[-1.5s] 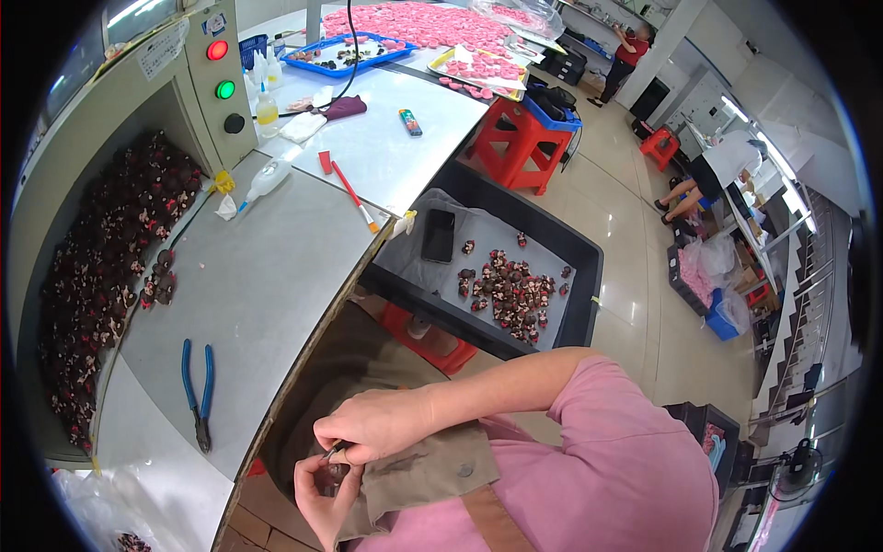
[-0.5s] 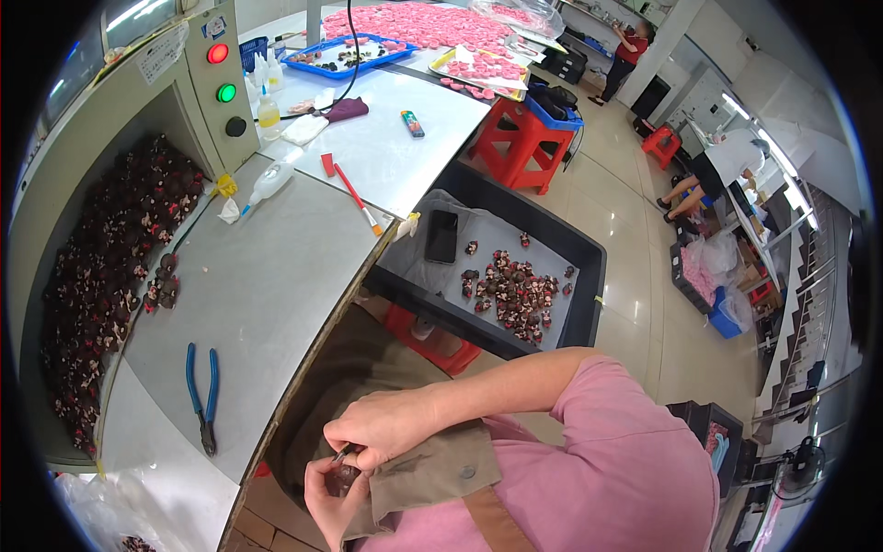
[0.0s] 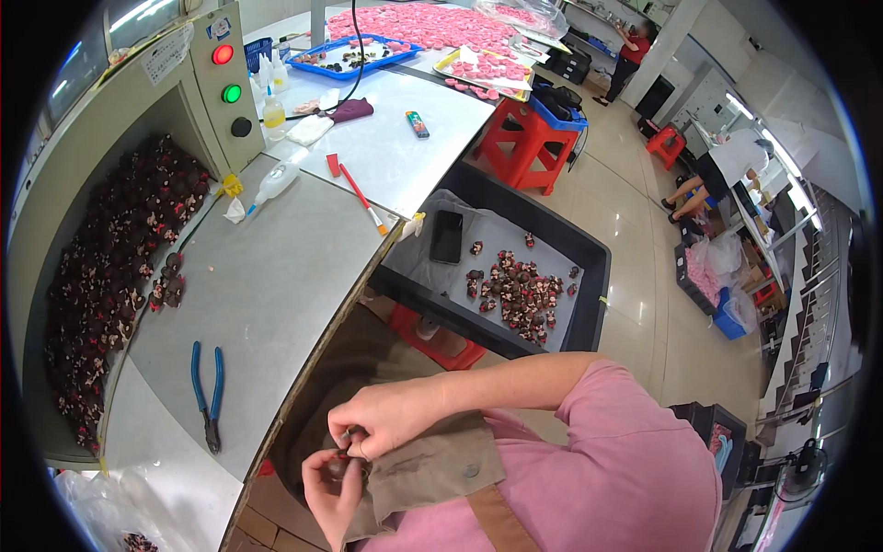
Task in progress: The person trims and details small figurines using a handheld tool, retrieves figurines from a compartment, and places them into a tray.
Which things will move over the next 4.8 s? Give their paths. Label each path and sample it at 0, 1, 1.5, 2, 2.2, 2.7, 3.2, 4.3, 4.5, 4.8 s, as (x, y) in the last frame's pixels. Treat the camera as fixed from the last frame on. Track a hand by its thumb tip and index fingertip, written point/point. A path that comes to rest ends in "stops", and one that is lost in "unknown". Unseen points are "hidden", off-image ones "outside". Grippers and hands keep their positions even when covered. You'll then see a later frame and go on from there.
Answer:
small brown figurine with red bow: (337, 468) hidden hidden hidden hidden hidden (433, 450) (452, 430) (354, 407) (358, 417)
black craft knife: (346, 439) (376, 394) (390, 388) (378, 392) (380, 399) (382, 400) hidden (397, 382) (395, 384) (388, 382)
left hand: (354, 464)/(329, 451) outside unknown
right hand: (359, 453)/(354, 441) (358, 413)/(368, 411) (375, 406)/(381, 405) (357, 413)/(365, 411) (356, 415)/(366, 412) (358, 414)/(368, 414) (370, 410)/(356, 403) (375, 396)/(382, 397) stops

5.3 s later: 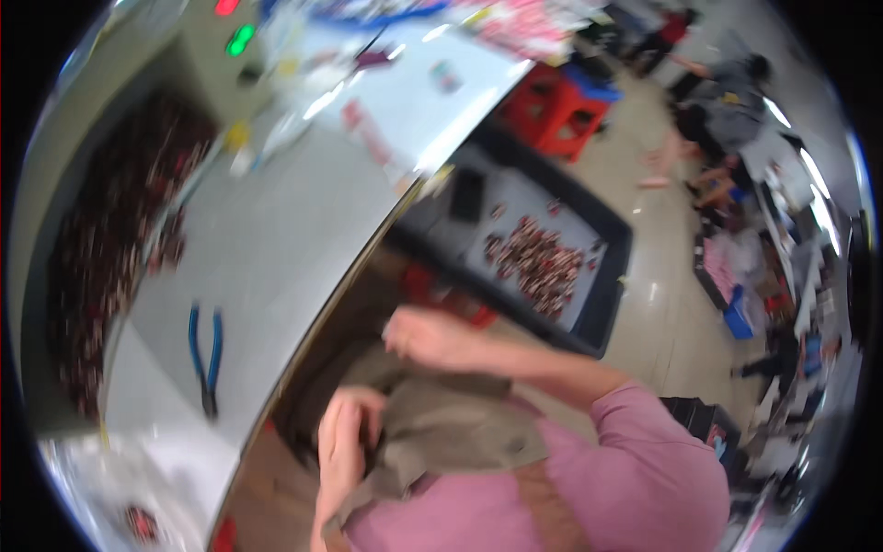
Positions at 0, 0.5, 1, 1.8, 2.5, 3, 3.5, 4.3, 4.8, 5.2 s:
small brown figurine with red bow: (365, 402) (369, 409) (378, 414) (389, 415) (389, 414) (376, 410) (375, 407) (372, 404) (370, 399) (357, 404)
black craft knife: (395, 354) (394, 367) (399, 387) (404, 394) (407, 394) (405, 377) (404, 374) (395, 387) (390, 381) (387, 376)
left hand: (348, 400)/(378, 403) (383, 417)/(370, 375) (398, 423)/(379, 378) (405, 431)/(387, 378) (405, 430)/(388, 376) (386, 427)/(376, 382) (379, 422)/(374, 386) (367, 419)/(375, 384) (371, 419)/(375, 385) (349, 409)/(356, 374)
right hand: (388, 336)/(393, 345) (390, 375)/(386, 370) (392, 405)/(397, 386) (399, 413)/(404, 391) (401, 416)/(409, 394) (396, 394)/(400, 381) (398, 392)/(396, 381) (401, 387)/(391, 381) (396, 381)/(390, 374) (385, 362)/(387, 350)

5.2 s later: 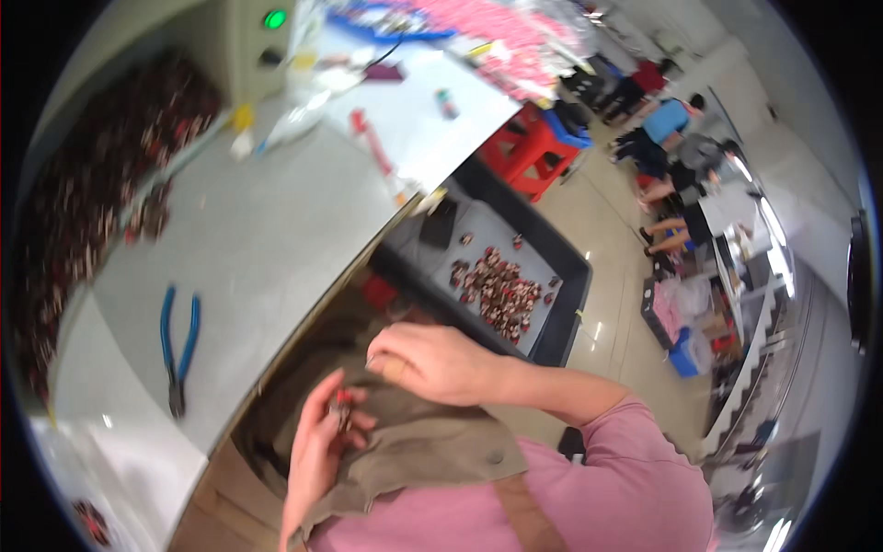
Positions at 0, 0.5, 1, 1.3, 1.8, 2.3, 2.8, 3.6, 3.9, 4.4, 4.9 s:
black craft knife: (377, 380) (375, 373) (373, 366) (367, 392) (374, 394) (380, 389) (378, 400) (373, 405) stops
left hand: (335, 413)/(340, 377) (328, 403)/(350, 422) (351, 413)/(356, 376) (356, 420)/(356, 376) (366, 424)/(360, 379) (364, 417)/(353, 379) (367, 416)/(349, 390) stops
right hand: (378, 365)/(378, 354) (494, 175)/(490, 179) (371, 373)/(370, 364) (364, 407)/(368, 389) (369, 410)/(375, 389) (372, 404)/(380, 387) (371, 415)/(379, 395) (366, 423)/(378, 399) stops

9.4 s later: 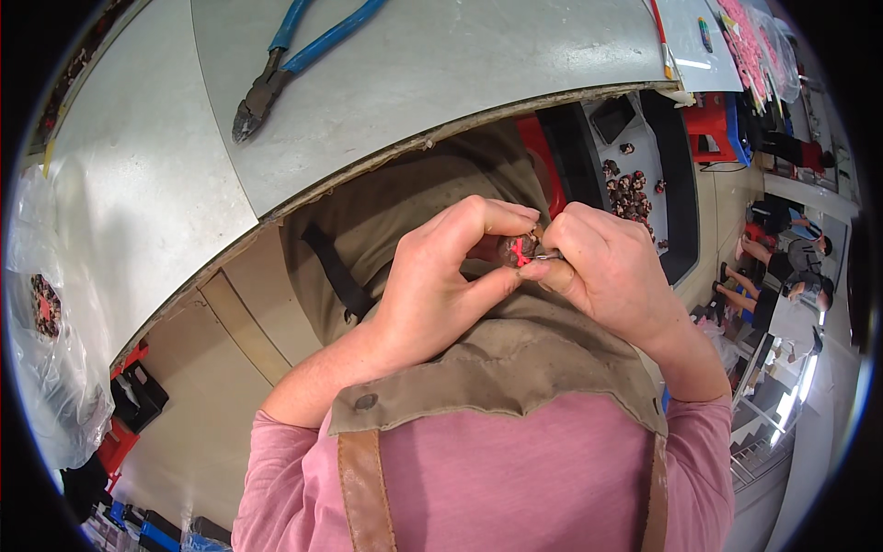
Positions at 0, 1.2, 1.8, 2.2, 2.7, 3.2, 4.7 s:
small brown figurine with red bow: (521, 250) (522, 250) (515, 250) (495, 249) (510, 247) (519, 260) (513, 254)
black craft knife: (550, 255) (551, 260) (565, 250) (563, 246) (573, 248) (558, 259) (548, 257)
left hand: (523, 268)/(523, 229) (525, 271)/(523, 232) (521, 268)/(517, 228) (529, 266)/(526, 227) (526, 270)/(531, 224) (515, 275)/(527, 229) (498, 267)/(520, 229)
right hand: (519, 274)/(560, 252) (520, 279)/(559, 253) (526, 273)/(555, 247) (538, 256)/(549, 236) (555, 252)/(563, 244) (528, 283)/(561, 256) (517, 280)/(561, 254)

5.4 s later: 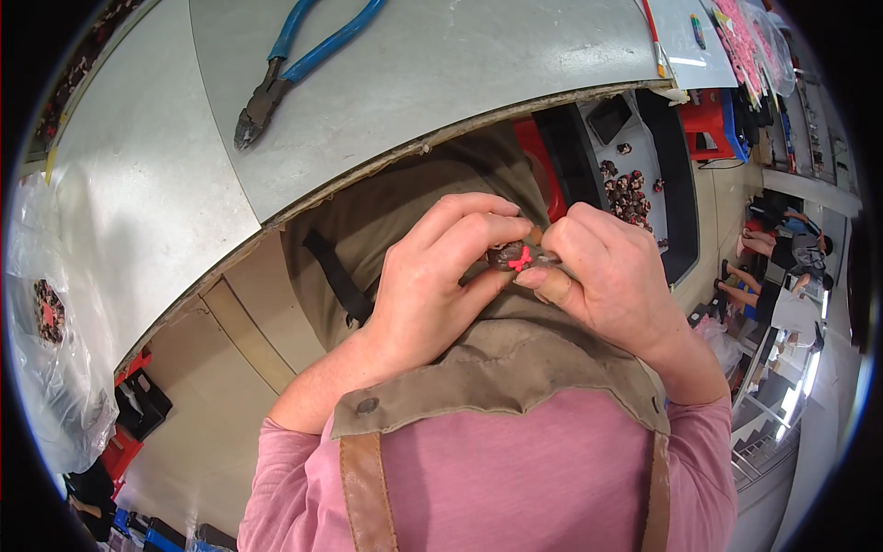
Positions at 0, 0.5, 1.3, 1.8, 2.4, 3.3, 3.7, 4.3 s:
small brown figurine with red bow: (513, 257) (450, 300) hidden hidden hidden hidden hidden hidden
black craft knife: (548, 258) (572, 218) (556, 224) (539, 270) (721, 142) (751, 22) (717, 20) hidden
left hand: (499, 272)/(517, 231) (484, 318)/(472, 263) (534, 144)/(607, 33) (574, 324)/(669, 191) (592, 319)/(667, 230) unknown
right hand: (517, 283)/(559, 253) (546, 231)/(549, 221) (560, 237)/(511, 238) (552, 323)/(490, 294) (726, 140)/(692, 85) unknown

